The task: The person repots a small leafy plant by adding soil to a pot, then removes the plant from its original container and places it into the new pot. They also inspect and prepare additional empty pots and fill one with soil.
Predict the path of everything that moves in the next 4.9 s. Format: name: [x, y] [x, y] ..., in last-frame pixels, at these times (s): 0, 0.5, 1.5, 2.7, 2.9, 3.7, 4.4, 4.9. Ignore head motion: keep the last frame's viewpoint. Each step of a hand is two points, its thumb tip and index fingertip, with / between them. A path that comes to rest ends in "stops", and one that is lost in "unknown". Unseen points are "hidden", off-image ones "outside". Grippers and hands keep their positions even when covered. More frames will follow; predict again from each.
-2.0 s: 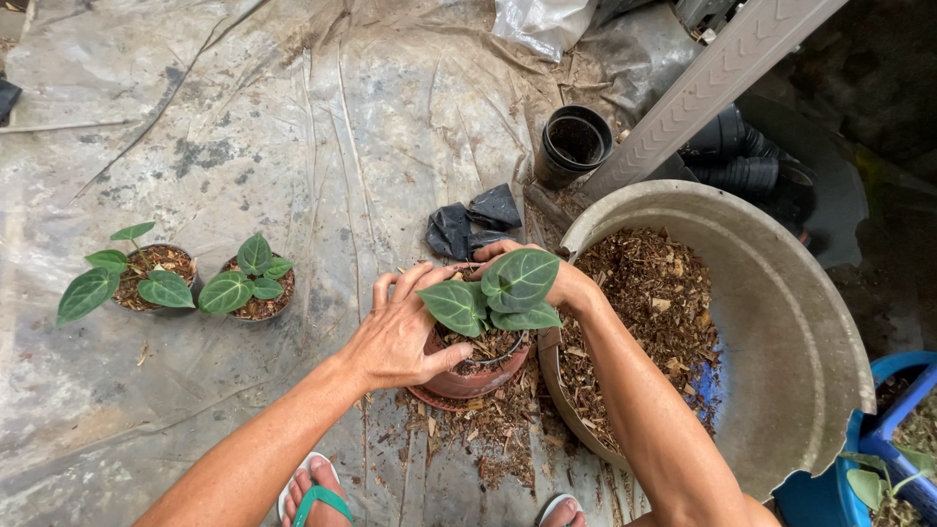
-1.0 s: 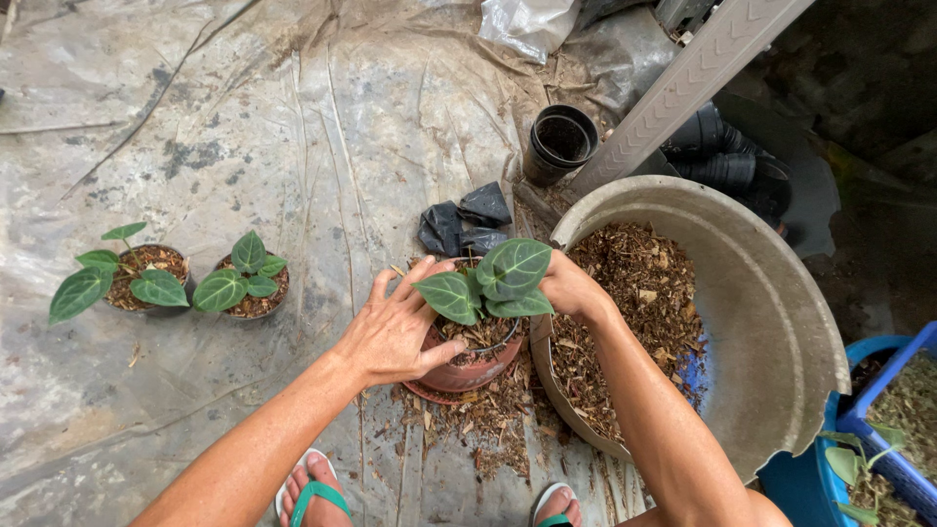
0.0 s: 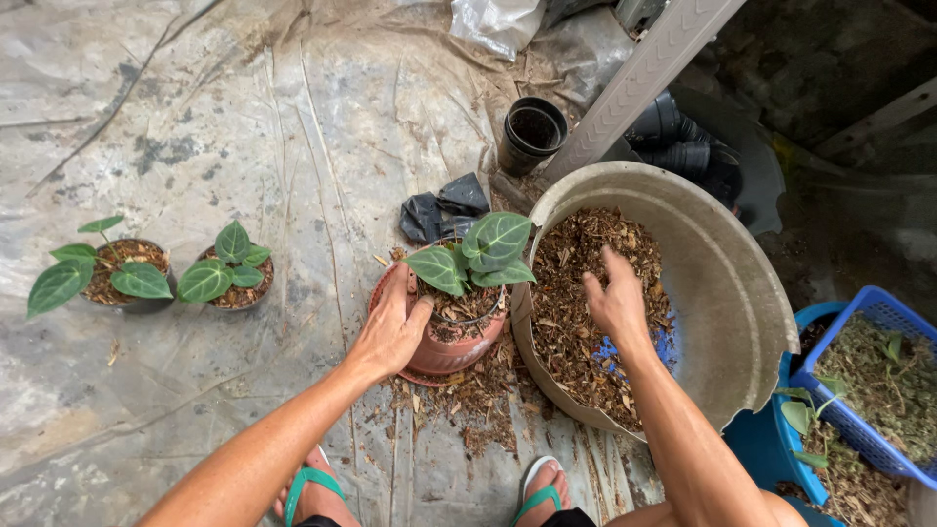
leafy plant in black pot: [461, 285] [464, 291] [469, 276] [435, 238] stops
left hand: [427, 299]/[396, 263] [421, 277]/[430, 261] [418, 256]/[426, 261] [417, 247]/[388, 241] [422, 251]/[397, 242] [443, 262]/[398, 238] [452, 272]/[384, 238] [442, 266]/[388, 234]
right hand: [588, 274]/[604, 247] [508, 290]/[501, 279] [510, 249]/[495, 262] [476, 267]/[470, 249] [479, 283]/[458, 254] [478, 319]/[464, 289] [447, 279]/[443, 238] [450, 290]/[425, 251]

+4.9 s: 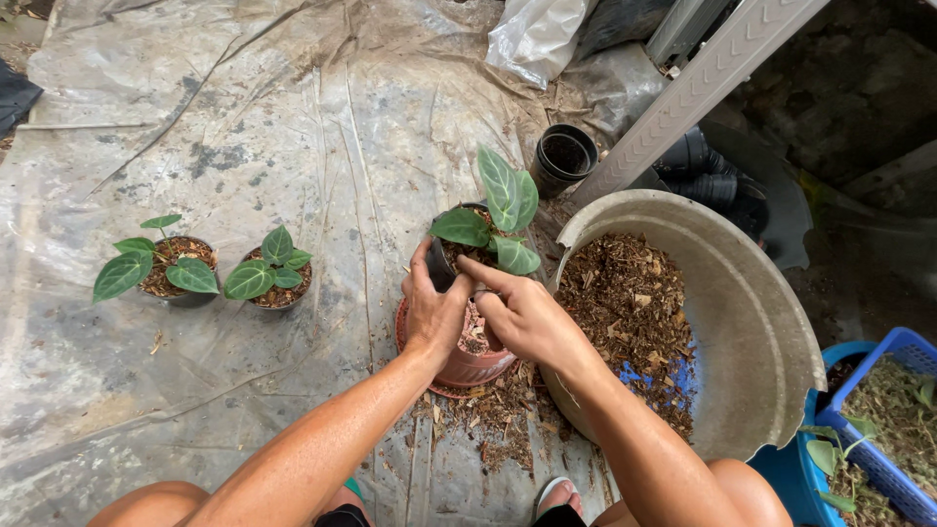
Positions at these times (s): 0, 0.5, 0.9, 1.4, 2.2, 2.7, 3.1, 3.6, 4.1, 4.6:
leafy plant in black pot: [473, 246] [477, 258] [487, 267] [483, 265] [260, 248] [152, 347] [159, 352] [173, 358] [161, 348] [161, 348]
left hand: [472, 271]/[421, 238] [474, 285]/[429, 247] [483, 296]/[444, 252] [482, 293]/[441, 253] [235, 269]/[230, 251] [135, 374]/[145, 365] [156, 383]/[145, 380] [171, 391]/[164, 383] [147, 390]/[167, 373] [292, 370]/[293, 373]
right hand: [481, 294]/[458, 256] [485, 297]/[468, 254] [477, 289]/[465, 249] [482, 291]/[472, 270] [455, 337]/[435, 317] [463, 285]/[450, 277] [478, 291]/[464, 283] [491, 289]/[478, 283] [538, 296]/[530, 283] [550, 309]/[547, 287]

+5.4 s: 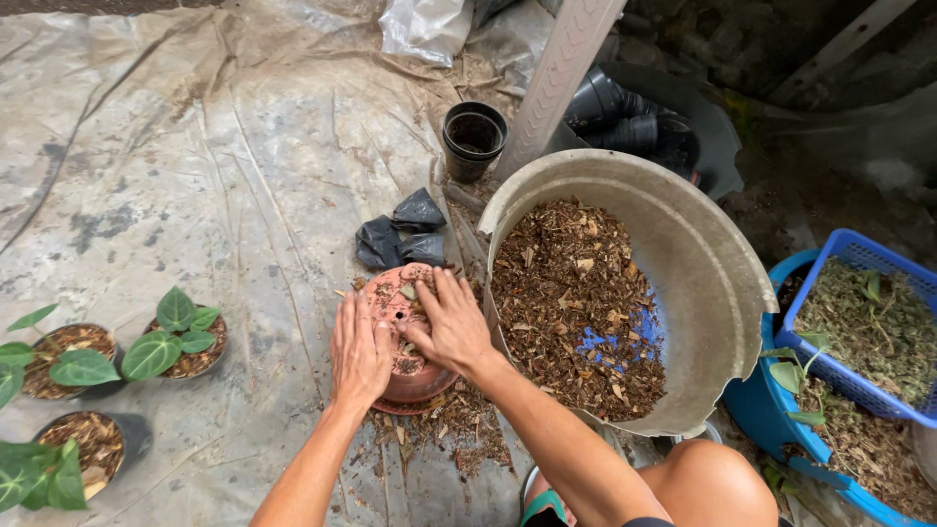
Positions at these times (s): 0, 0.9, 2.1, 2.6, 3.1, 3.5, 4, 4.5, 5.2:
left hand: [381, 321]/[358, 290] [440, 299]/[418, 255] [789, 413]/[869, 407] outside outside outside outside outside outside
right hand: [401, 325]/[422, 279] [548, 249]/[562, 227] outside outside outside outside outside outside outside

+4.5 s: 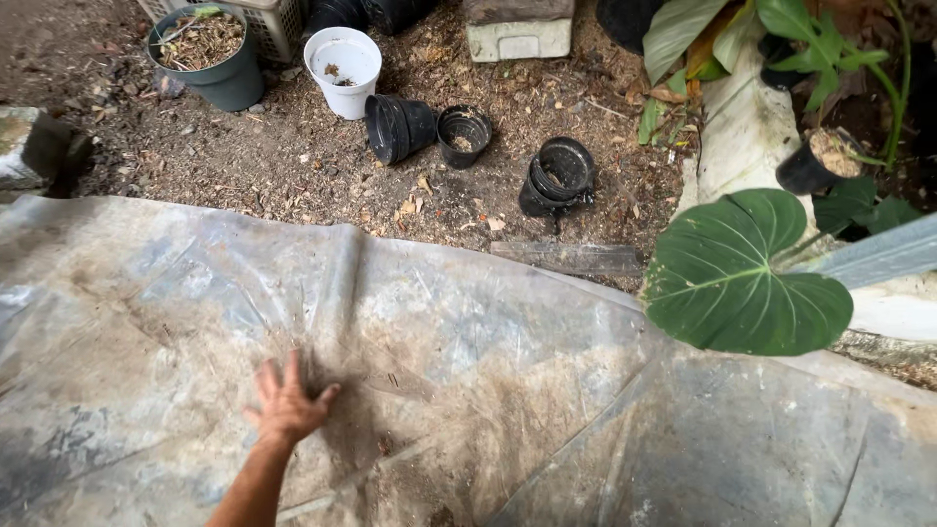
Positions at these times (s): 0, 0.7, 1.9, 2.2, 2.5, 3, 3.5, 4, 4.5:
stack of wide black pots: [401, 10] [401, 10] outside outside outside outside outside outside outside
stack of small black pots: [337, 15] [337, 15] [337, 15] [337, 15] [337, 15] [337, 15] [337, 15] [337, 15] outside
left hand: [339, 386]/[291, 346] [327, 384]/[248, 383] unknown
right hand: [634, 509]/[633, 494] [597, 299]/[610, 292] outside outside outside outside outside outside outside/[443, 8]

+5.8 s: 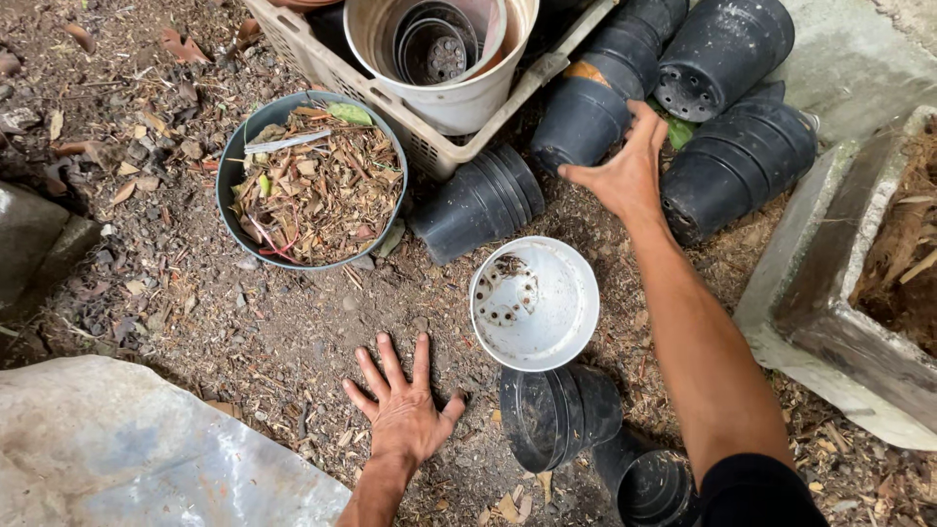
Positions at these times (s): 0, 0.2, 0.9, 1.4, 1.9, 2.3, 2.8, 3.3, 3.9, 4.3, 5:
black pot stack with orange leaf: [627, 47] [604, 57] [708, 70] [520, 352] outside outside outside [488, 508] [526, 325] [588, 427] [588, 427]
single dark grey plastic pot: [581, 124] [565, 149] [634, 175] outside outside outside outside outside outside outside outside
left hand: [464, 398]/[423, 336] [464, 391]/[421, 332] [457, 381]/[401, 311] [478, 512]/[417, 327] outside/[345, 462] outside/[330, 496] outside outside/[266, 503] outside outside [191, 523]/[252, 452]
right hand: [563, 172]/[634, 102] [555, 197]/[616, 120] [611, 228]/[731, 162] [470, 456]/[583, 411] outside/[502, 457] outside/[489, 467] outside/[465, 499] [514, 518]/[525, 470] [501, 375]/[540, 342] outside/[429, 479] outside

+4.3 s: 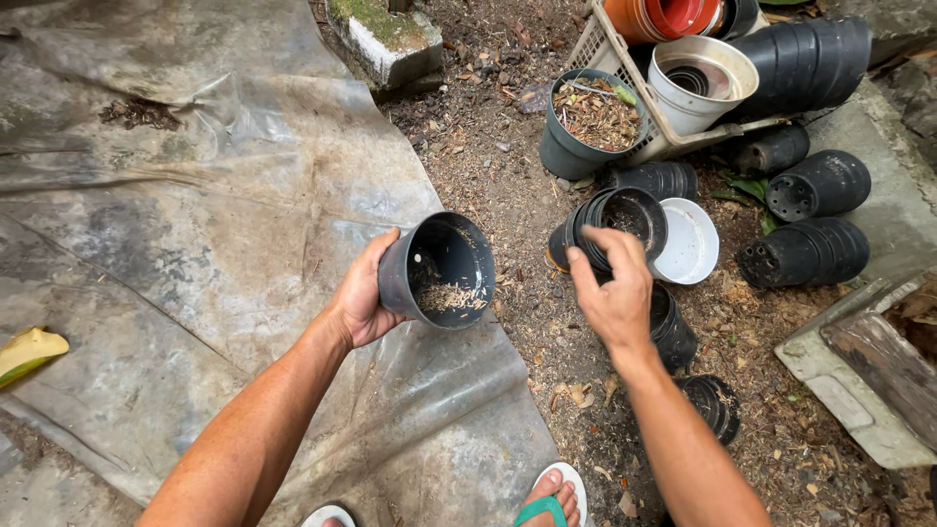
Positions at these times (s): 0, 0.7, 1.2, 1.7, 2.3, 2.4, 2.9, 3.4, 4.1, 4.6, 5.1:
single dark grey plastic pot: [436, 271] [454, 225] [583, 19] [626, 10] [576, 43] [532, 86] [582, 54] [564, 72] [561, 75] [562, 81] [508, 88]
left hand: [392, 229]/[436, 248] [383, 235]/[399, 243] [396, 272]/[353, 240] [415, 271]/[353, 249] [416, 270]/[355, 250] [417, 269]/[356, 249] [419, 271]/[359, 248] [420, 273]/[360, 251] [419, 269]/[360, 248] [418, 266]/[357, 244] [412, 259]/[349, 236]
right hand: [574, 255]/[590, 228] [483, 266]/[490, 251] [613, 39]/[628, 32] [650, 19]/[640, 11] [573, 80]/[564, 76] [563, 102]/[554, 102] [577, 94]/[567, 90] [571, 106]/[564, 106] [552, 101]/[542, 102] [549, 105]/[542, 103] [548, 101]/[534, 103]

